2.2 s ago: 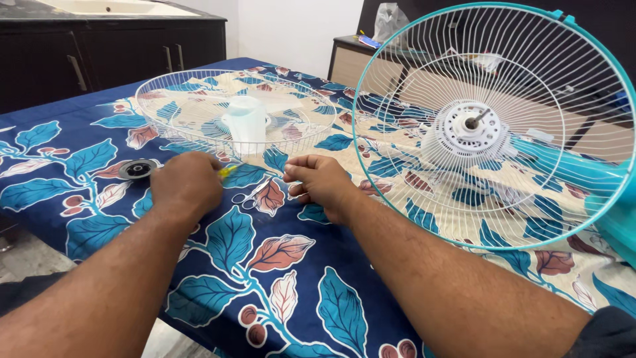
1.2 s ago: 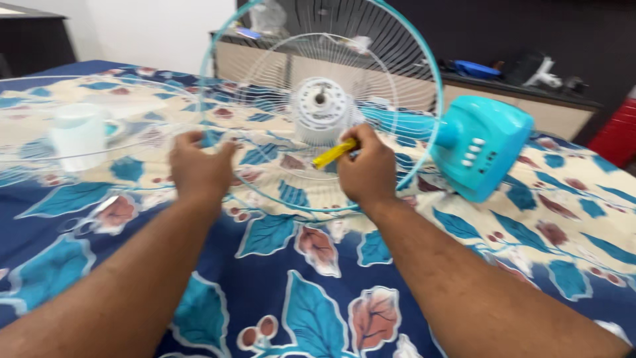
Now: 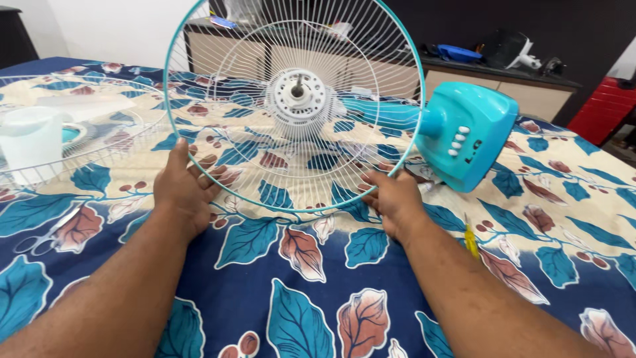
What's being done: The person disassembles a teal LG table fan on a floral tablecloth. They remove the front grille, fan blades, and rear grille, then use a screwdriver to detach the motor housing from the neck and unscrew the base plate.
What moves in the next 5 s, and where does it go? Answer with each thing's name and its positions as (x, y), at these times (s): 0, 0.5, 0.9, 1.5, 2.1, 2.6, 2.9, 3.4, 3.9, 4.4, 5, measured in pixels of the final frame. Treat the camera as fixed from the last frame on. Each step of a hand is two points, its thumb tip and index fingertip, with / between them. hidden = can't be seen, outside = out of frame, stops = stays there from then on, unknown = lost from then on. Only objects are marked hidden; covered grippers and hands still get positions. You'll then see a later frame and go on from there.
teal-rimmed wire fan grille: (296, 92) (301, 102) (300, 106) (302, 104) stops
white plastic ring nut: (297, 92) (297, 92) (297, 92) (297, 92) (297, 92) (305, 102) stops
left hand: (181, 144)/(201, 150) (155, 139)/(212, 152) (126, 126)/(149, 134) (286, 143)/(277, 98) (301, 156)/(291, 87) (308, 164)/(295, 86) (309, 154)/(294, 86) (311, 153)/(288, 95) (313, 153)/(288, 99) (308, 154)/(289, 104) (309, 161)/(277, 89)
right hand: (373, 172)/(376, 167) (405, 172)/(398, 175) (418, 157)/(444, 156) (314, 147)/(343, 107) (294, 124)/(327, 103) (298, 121)/(324, 102) (300, 124)/(326, 101) (313, 124)/(324, 106) (315, 123)/(324, 103) (318, 121)/(323, 109) (289, 113)/(324, 96)

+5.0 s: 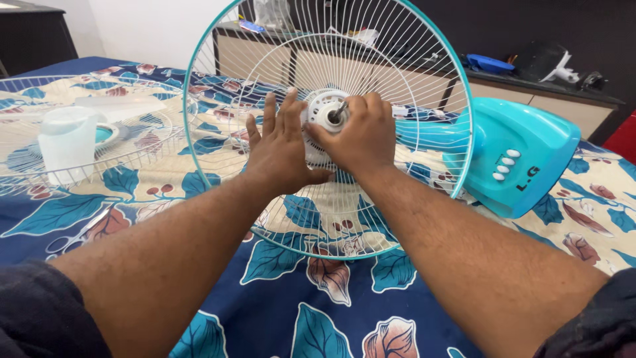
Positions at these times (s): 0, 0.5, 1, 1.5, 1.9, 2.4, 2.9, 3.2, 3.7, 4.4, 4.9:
left hand: (330, 178)/(300, 102) (318, 188)/(290, 93) (305, 162)/(283, 80) (223, 162)/(222, 141) (227, 184)/(227, 136) (223, 182)/(224, 136) (227, 177)/(225, 135) stops
right hand: (312, 128)/(348, 111) (312, 128)/(333, 108) (330, 136)/(323, 94) (308, 122)/(345, 113) (314, 117)/(349, 109) (331, 138)/(319, 112) (310, 119)/(345, 112) (318, 128)/(336, 107) (315, 132)/(335, 106) (346, 130)/(327, 109) (321, 134)/(332, 107)

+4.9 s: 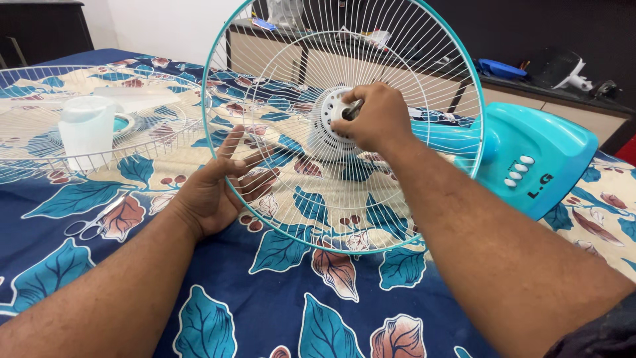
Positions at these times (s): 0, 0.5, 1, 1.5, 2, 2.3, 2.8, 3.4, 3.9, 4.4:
right hand: (334, 130)/(345, 104) (328, 130)/(359, 104) (336, 128)/(362, 105) (327, 125)/(360, 115) (359, 117)/(350, 86) (335, 124)/(358, 109) (325, 124)/(363, 113) (331, 121)/(358, 99) (343, 118)/(343, 95) (355, 120)/(346, 97)

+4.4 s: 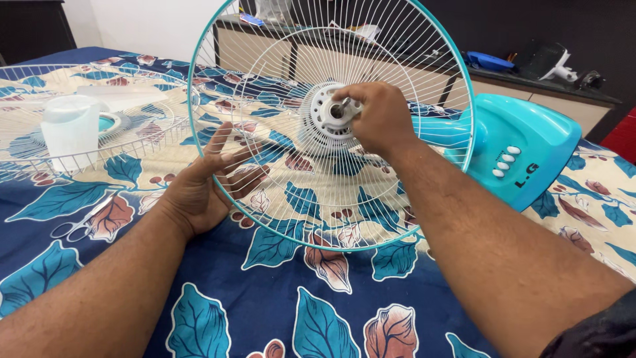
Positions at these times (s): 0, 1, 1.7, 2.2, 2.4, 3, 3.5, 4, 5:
right hand: (347, 115)/(337, 91) (325, 124)/(341, 100) (334, 130)/(328, 101) (325, 128)/(336, 101) (335, 119)/(339, 85) (333, 121)/(356, 83) (330, 130)/(337, 92) (346, 118)/(341, 95) (325, 127)/(351, 105)

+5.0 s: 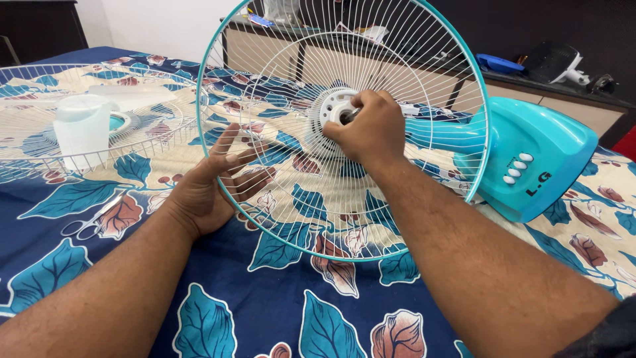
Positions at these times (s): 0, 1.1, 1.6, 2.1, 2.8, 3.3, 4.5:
teal-rimmed wire fan grille: (344, 118) (343, 134) (345, 123) (342, 123) (371, 120) (276, 52) (290, 99)
white plastic ring nut: (347, 116) (343, 137) (451, 112) hidden hidden hidden (593, 195)
left hand: (237, 156)/(238, 124) (217, 150)/(230, 123) (210, 139)/(222, 117) (210, 140)/(221, 116) (204, 136)/(228, 108) (214, 60)/(234, 69) (259, 129)/(260, 133)
right hand: (331, 130)/(357, 108) (337, 153)/(329, 128) (440, 107)/(437, 103) (523, 172)/(544, 186) (512, 177)/(544, 196) (513, 185)/(539, 199) (576, 183)/(599, 182)

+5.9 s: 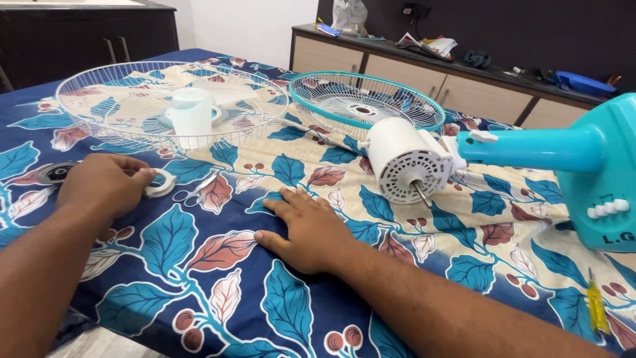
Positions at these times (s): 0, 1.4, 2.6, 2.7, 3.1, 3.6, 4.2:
yellow screwdriver: (596, 306) (601, 303) (392, 220) (379, 212) (275, 176) (284, 180) (284, 180)
white-headed thumb screw: (483, 136) (483, 136) (483, 136) (483, 136) (478, 152) (477, 150) (490, 150)
left hand: (152, 174)/(146, 172) (406, 179)/(413, 188) (386, 199)/(378, 221) (349, 183)/(348, 198) (261, 151)/(235, 162) (402, 188)/(376, 130) (394, 199)/(378, 134)
right hand: (258, 240)/(269, 202) (586, 270)/(588, 269) (381, 242)/(395, 212) (383, 238)/(391, 211) (450, 163)/(469, 140) (463, 158)/(474, 143) (492, 149)/(484, 145)

